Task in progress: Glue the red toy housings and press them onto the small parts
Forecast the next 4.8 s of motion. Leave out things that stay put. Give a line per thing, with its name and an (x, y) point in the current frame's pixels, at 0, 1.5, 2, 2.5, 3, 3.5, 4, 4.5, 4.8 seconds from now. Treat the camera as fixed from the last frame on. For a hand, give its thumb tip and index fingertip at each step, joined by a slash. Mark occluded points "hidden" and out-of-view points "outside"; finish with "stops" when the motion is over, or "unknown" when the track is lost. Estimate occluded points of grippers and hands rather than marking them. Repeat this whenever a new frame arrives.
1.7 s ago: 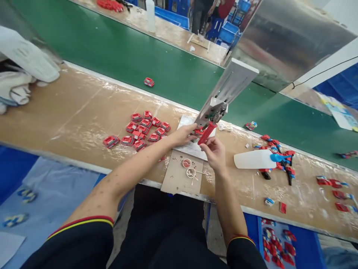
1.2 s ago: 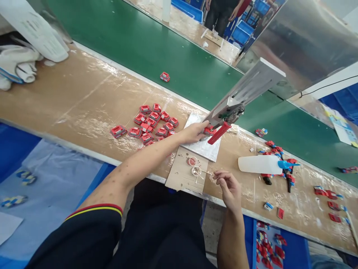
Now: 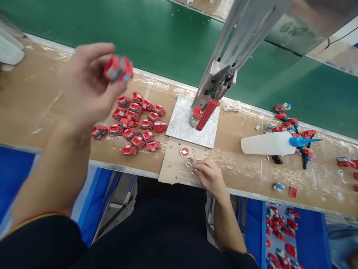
red toy housing: (119, 69) (172, 178) (171, 179) (170, 177) (170, 174) (172, 177) stops
thin glue swab stick: (194, 164) (181, 179) (183, 178) (197, 168) (195, 165) (178, 178) (180, 181) (183, 176) (183, 179)
left hand: (141, 92)/(119, 51) (176, 184)/(175, 173) (173, 183)/(173, 173) (173, 182)/(171, 172) (174, 181)/(171, 170) (175, 182)/(174, 173) stops
right hand: (194, 168)/(191, 168) (186, 180)/(183, 180) (189, 178)/(186, 180) (198, 168)/(195, 170) (197, 166)/(194, 169) (181, 177)/(179, 181) (183, 179)/(181, 183) (187, 177)/(183, 180) (186, 179)/(183, 181)

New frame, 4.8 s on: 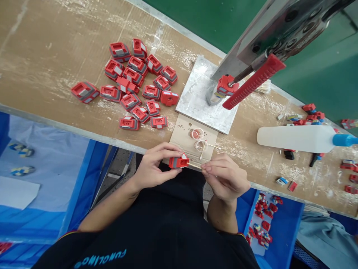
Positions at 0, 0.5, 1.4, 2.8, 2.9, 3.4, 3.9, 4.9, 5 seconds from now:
red toy housing: (179, 162) (179, 163) (180, 162) (182, 165) (195, 172) (190, 167) (185, 166) (179, 170) (180, 169)
small blue, white and yellow toy part: (282, 181) (282, 181) (282, 181) (281, 176) (266, 173) (218, 176) (216, 172) (187, 174) (184, 177)
thin glue swab stick: (195, 166) (193, 165) (191, 170) (211, 146) stops
left hand: (181, 166)/(184, 157) (182, 168)/(183, 159) (181, 165)/(183, 158) (179, 166)/(187, 154) (193, 175)/(200, 166) (192, 176)/(193, 163) (189, 175)/(190, 162) (197, 196)/(197, 161) (196, 193)/(196, 161)
right hand: (202, 168)/(201, 171) (200, 168)/(198, 170) (195, 173)/(192, 177) (279, 174)/(280, 170) (273, 178)/(275, 168) (219, 182)/(224, 177) (216, 178)/(222, 172) (194, 186)/(181, 185) (190, 187)/(179, 193)

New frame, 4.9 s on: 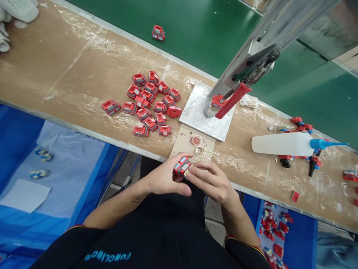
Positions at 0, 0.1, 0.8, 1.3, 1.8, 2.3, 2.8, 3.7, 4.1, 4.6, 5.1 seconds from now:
red press lever handle: (232, 101) (232, 101) (232, 101) (234, 104) outside outside outside outside (259, 99) (233, 99) (233, 99)
assembled red toy: (217, 102) (217, 102) (217, 102) (217, 102) (217, 102) (259, 109) (266, 104) (280, 95) stops
red toy housing: (181, 167) (181, 167) (185, 180) (158, 117) (161, 129) (151, 121) (213, 86) (220, 101) stops
red toy housing: (158, 33) (158, 33) (158, 33) (158, 33) (158, 33) (158, 33) (158, 33) (158, 33) (158, 33) (158, 33) (237, 47)
small blue, white and yellow toy part: (187, 171) (185, 176) (189, 193) (161, 128) (163, 139) (155, 128) hidden hidden hidden hidden hidden
left hand: (195, 186)/(196, 162) (195, 189)/(196, 162) (197, 204)/(192, 177) (167, 134)/(158, 113) (168, 146)/(159, 127) (161, 138)/(154, 120) (211, 99)/(212, 91) (215, 108)/(214, 103) (214, 108)/(217, 106) (207, 102)/(211, 96) (225, 69)/(225, 64)
right hand: (193, 181)/(182, 177) (190, 184)/(181, 183) (193, 199)/(194, 175) (216, 132)/(214, 123) (277, 77)/(291, 75) (247, 105)/(249, 102) unknown

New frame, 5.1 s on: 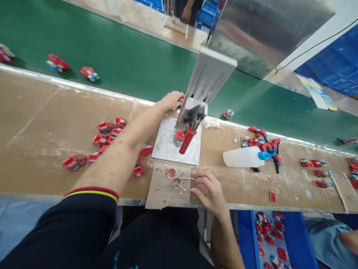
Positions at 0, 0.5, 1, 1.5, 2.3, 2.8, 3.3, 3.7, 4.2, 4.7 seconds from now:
red toy housing: (181, 99) (141, 201) (151, 197) (149, 202) (148, 202) (148, 200) stops
thin glue swab stick: (188, 179) (179, 180) (178, 198) (168, 205) (172, 199) (186, 193) (187, 187) (174, 197) (174, 200) (170, 204)
left hand: (184, 104)/(184, 101) (146, 206)/(145, 190) (164, 202)/(164, 190) (163, 204)/(163, 193) (161, 205)/(162, 192) (161, 203)/(160, 193) (162, 204)/(160, 192) (163, 205)/(162, 191) (162, 204)/(160, 193) (161, 204)/(160, 195)
right hand: (189, 188)/(191, 186) (178, 184)/(176, 188) (180, 200)/(179, 202) (168, 204)/(166, 209) (172, 200)/(165, 203) (182, 191)/(181, 196) (182, 189)/(181, 193) (171, 199)/(171, 203) (172, 199)/(169, 204) (169, 203)/(164, 207)

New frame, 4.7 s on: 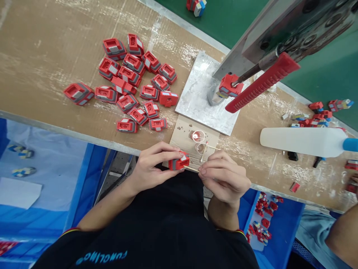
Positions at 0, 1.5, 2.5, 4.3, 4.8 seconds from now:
red toy housing: (178, 161) (177, 163) (178, 164) (168, 145) (178, 151)
thin glue swab stick: (192, 169) (188, 168) (192, 165) (212, 147) (212, 147)
left hand: (183, 166)/(185, 157) (183, 168)/(186, 155) (184, 168)/(187, 157) (169, 141)/(166, 131) unknown
right hand: (198, 170)/(196, 175) (198, 175)/(197, 177) (201, 169)/(201, 177) (293, 147)/(299, 144) (281, 144)/(279, 143)

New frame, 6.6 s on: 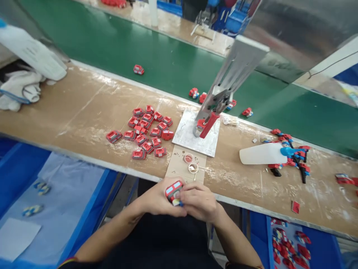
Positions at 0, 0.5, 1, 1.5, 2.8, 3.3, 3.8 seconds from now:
red toy housing: (201, 124) (201, 124) (201, 124) (201, 124) (226, 136) (231, 119) (236, 101)
red toy housing: (174, 189) (185, 196) (197, 195) (148, 128) (258, 10) (151, 139) (192, 115)
small blue, white and yellow toy part: (177, 201) (186, 208) (197, 207) (154, 136) (255, 33) (155, 148) hidden
left hand: (189, 218)/(183, 195) (188, 225)/(187, 187) (200, 222)/(198, 187) (155, 142)/(144, 128) outside (152, 145)/(146, 135) (196, 123)/(190, 112)
right hand: (180, 211)/(177, 197) (180, 221)/(186, 185) (193, 220)/(198, 185) (205, 140)/(214, 128) (212, 131)/(223, 125) unknown

